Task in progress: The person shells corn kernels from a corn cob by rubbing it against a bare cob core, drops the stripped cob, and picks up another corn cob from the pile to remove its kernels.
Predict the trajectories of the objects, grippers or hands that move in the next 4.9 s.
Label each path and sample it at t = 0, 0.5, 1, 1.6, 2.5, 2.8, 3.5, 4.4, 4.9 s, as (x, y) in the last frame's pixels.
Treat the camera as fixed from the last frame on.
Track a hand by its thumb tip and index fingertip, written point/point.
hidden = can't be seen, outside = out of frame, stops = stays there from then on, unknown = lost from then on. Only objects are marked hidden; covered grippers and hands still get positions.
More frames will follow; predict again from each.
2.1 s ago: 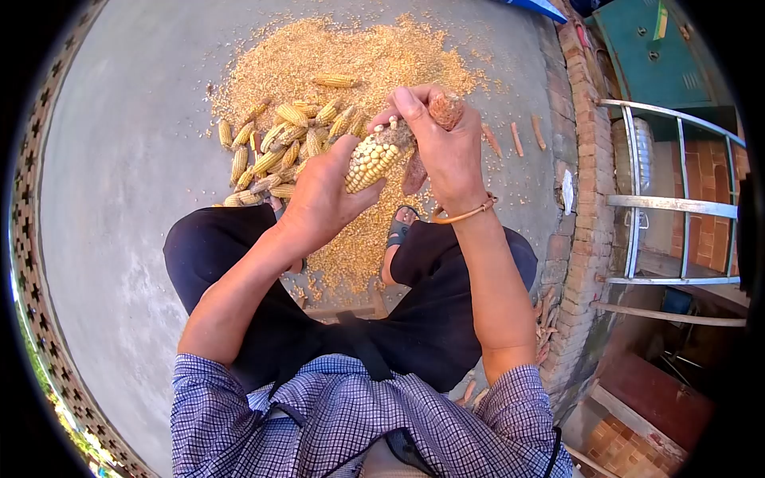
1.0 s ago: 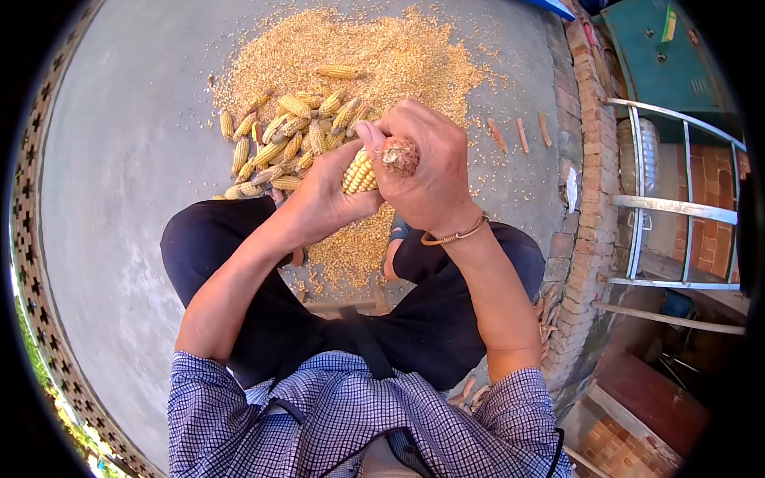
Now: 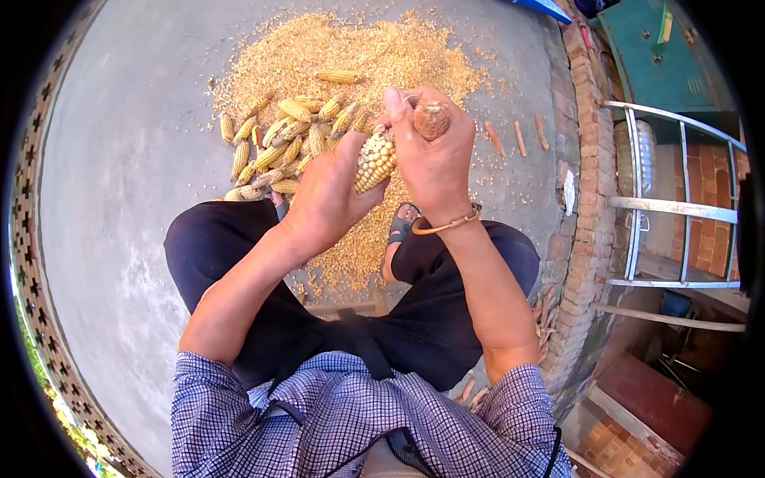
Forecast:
yellow ear of corn: (375, 159) (369, 138) (359, 155) (358, 174) (354, 165) (349, 175) (328, 136) (327, 148) (345, 137)
bare reddish cob core: (429, 122) (435, 144) (436, 147) (430, 156) (413, 146) (416, 144) (381, 177) (363, 198) (364, 196)
left hand: (388, 184)/(365, 147) (385, 165)/(390, 144) (346, 132)/(385, 143) (354, 144)/(391, 143) (327, 118)/(382, 143) (315, 112)/(378, 130) (301, 106)/(341, 76) (257, 85)/(337, 78) (220, 88)/(319, 65)
right hand: (383, 98)/(389, 116) (418, 100)/(395, 90) (384, 137)/(375, 86) (361, 157)/(361, 107) (383, 116)/(368, 98) (378, 132)/(361, 112) (340, 166)/(342, 108) (334, 189)/(315, 179) (361, 174)/(322, 162)

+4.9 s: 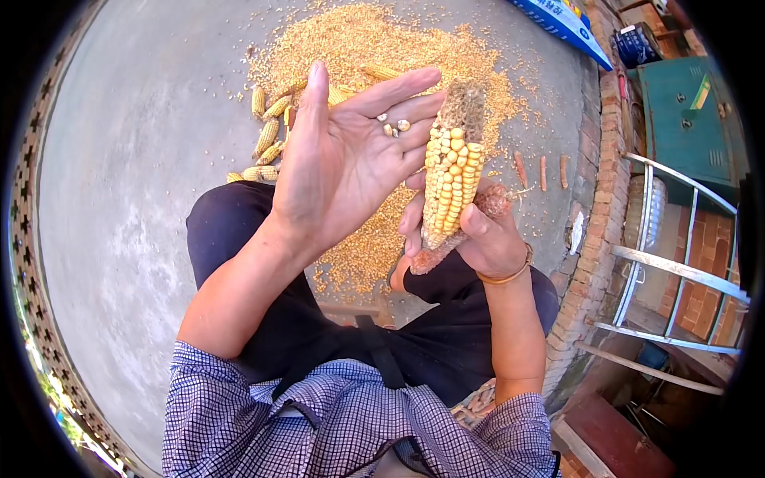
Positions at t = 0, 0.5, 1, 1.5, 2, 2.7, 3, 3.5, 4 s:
yellow ear of corn: (453, 165) (485, 169) (493, 160) (447, 168) (445, 157) (438, 149) (446, 156) (451, 158) (441, 151)
bare reddish cob core: (460, 231) (476, 228) (486, 222) (479, 218) (488, 210) (474, 210) (478, 227) (475, 233) (465, 234)
few loose corn kernels: (393, 125) (404, 130) (395, 135) hidden hidden (404, 143) hidden hidden hidden
left hand: (319, 63)/(434, 76) (399, 118)/(442, 78) (370, 81)/(446, 78) (437, 127)/(461, 95) (428, 113)/(455, 91) (417, 100)/(453, 97) (419, 104)/(448, 105) (421, 123)/(441, 105) (409, 113)/(434, 110)
right hand: (468, 210)/(415, 182) (498, 217)/(434, 172) (503, 210)/(445, 169) (458, 216)/(418, 190) (434, 214)/(431, 187) (421, 207)/(430, 182) (470, 177)/(433, 182) (491, 169)/(432, 174) (476, 172)/(428, 168)

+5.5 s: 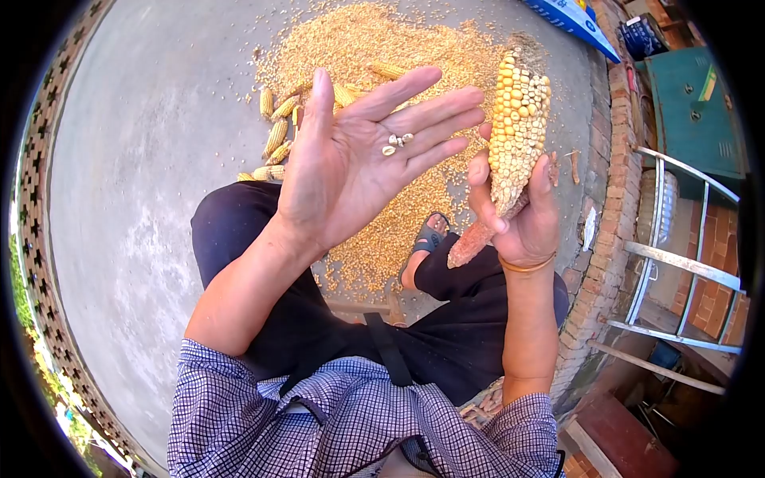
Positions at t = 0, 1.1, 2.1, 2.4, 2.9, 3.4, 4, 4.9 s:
yellow ear of corn: (518, 125) (452, 134) (428, 130) (417, 140) (415, 141) (418, 141) (417, 143) (413, 150)
bare reddish cob core: (488, 227) (453, 210) (448, 206) (434, 209) (440, 211) (443, 211) (440, 210) (435, 223)
few loose corn kernels: (396, 143) (364, 114) hidden hidden hidden hidden hidden hidden
left hand: (317, 65)/(439, 71) (340, 48)/(412, 53) (445, 107)/(443, 61) (429, 94)/(443, 76) (381, 70)/(439, 78) (409, 91)/(441, 77) (385, 79)/(440, 83) (414, 91)/(446, 89)
right hand: (553, 152)/(479, 125) (459, 139)/(443, 150) (402, 195)/(428, 150) (390, 200)/(410, 157) (394, 203)/(411, 175) (397, 204)/(404, 176) (390, 203)/(412, 176) (392, 209)/(407, 174)

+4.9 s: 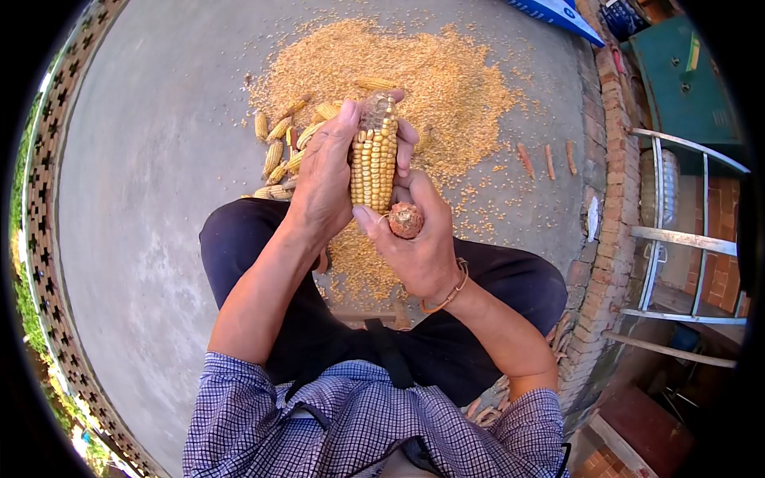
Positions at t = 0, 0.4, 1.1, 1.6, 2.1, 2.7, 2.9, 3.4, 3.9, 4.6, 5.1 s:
yellow ear of corn: (374, 155) (371, 155) (380, 152) (405, 139) (410, 123) (423, 191) (423, 204) (424, 175) (431, 170) (433, 169) (411, 202)
bare reddish cob core: (405, 221) (397, 223) (413, 219) (426, 210) (448, 202) (459, 194) (465, 176) (479, 165) (480, 170) (488, 163) (430, 159)
left hand: (364, 102)/(400, 95) (365, 117)/(394, 106) (322, 103)/(384, 88) (281, 99)/(374, 77) (406, 168)/(412, 131) (432, 229)/(437, 185) (425, 229)/(435, 188) (427, 203)/(423, 171) (428, 201)/(429, 172) (441, 210)/(440, 186) (423, 216)/(427, 186)
right hand: (362, 212)/(374, 178) (357, 216)/(367, 188) (361, 219)/(369, 191) (382, 201)/(387, 168) (399, 185)/(416, 149) (417, 180)/(440, 152) (437, 164)/(456, 166) (439, 139)/(461, 115) (466, 117)/(462, 112) (475, 105)/(463, 112) (414, 147)/(434, 156)

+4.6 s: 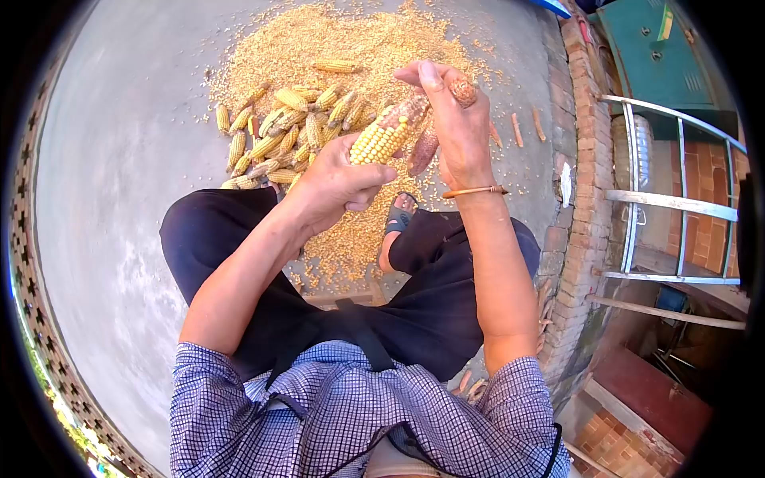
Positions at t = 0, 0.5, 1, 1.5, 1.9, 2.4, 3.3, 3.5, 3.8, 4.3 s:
yellow ear of corn: (386, 134) (367, 171) (372, 148) (378, 125) (372, 129) (364, 134) (381, 139) stops
bare reddish cob core: (441, 122) (382, 124) (365, 149) (447, 114) (355, 153) (426, 127) (367, 128) (436, 110) (359, 161) (437, 132)
left hand: (397, 174)/(395, 151) (382, 184)/(383, 153) (382, 165)/(382, 141) (389, 168)/(388, 141) (385, 170)/(377, 141) (384, 169)/(382, 144) (394, 193)/(392, 155) (388, 175)/(388, 142) (384, 175)/(381, 137) (391, 185)/(396, 154)
right hand: (422, 65)/(412, 75) (364, 114)/(385, 121) (343, 132)/(360, 120) (401, 77)/(398, 79) (335, 141)/(355, 137) (373, 116)/(384, 88) (350, 126)/(368, 123) (383, 91)/(387, 86) (328, 157)/(342, 122) (392, 90)/(388, 84)

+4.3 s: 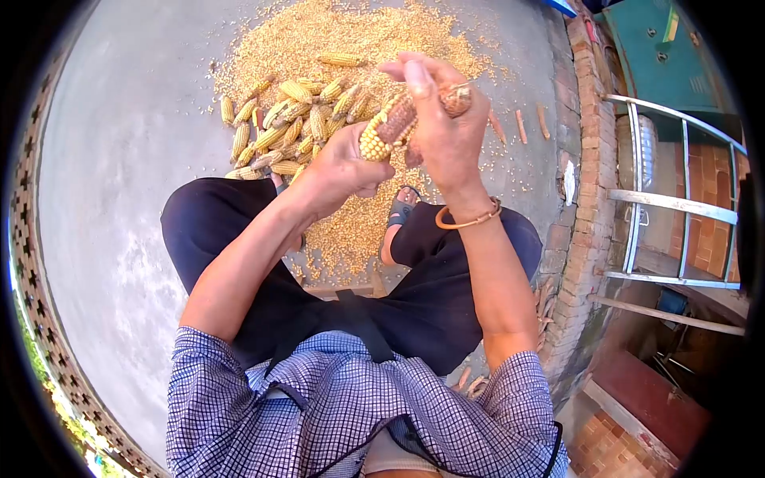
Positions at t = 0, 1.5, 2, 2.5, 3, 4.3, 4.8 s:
yellow ear of corn: (388, 125) (374, 127) (390, 130) (406, 133) (393, 137) (353, 141) (401, 85)
bare reddish cob core: (439, 119) (430, 116) (343, 133) (464, 120) (447, 120) (369, 174) (357, 158)
left hand: (393, 172)/(398, 143) (387, 167)/(395, 134) (387, 190)/(389, 161) (414, 179)/(412, 151) (385, 126)/(405, 142) (340, 106)/(367, 99) (342, 116)/(382, 123)
right hand: (394, 77)/(390, 72) (378, 102)/(382, 85) (325, 134)/(355, 133) (442, 56)/(424, 71) (409, 74)/(415, 90) (315, 177)/(335, 108) (323, 132)/(344, 124)

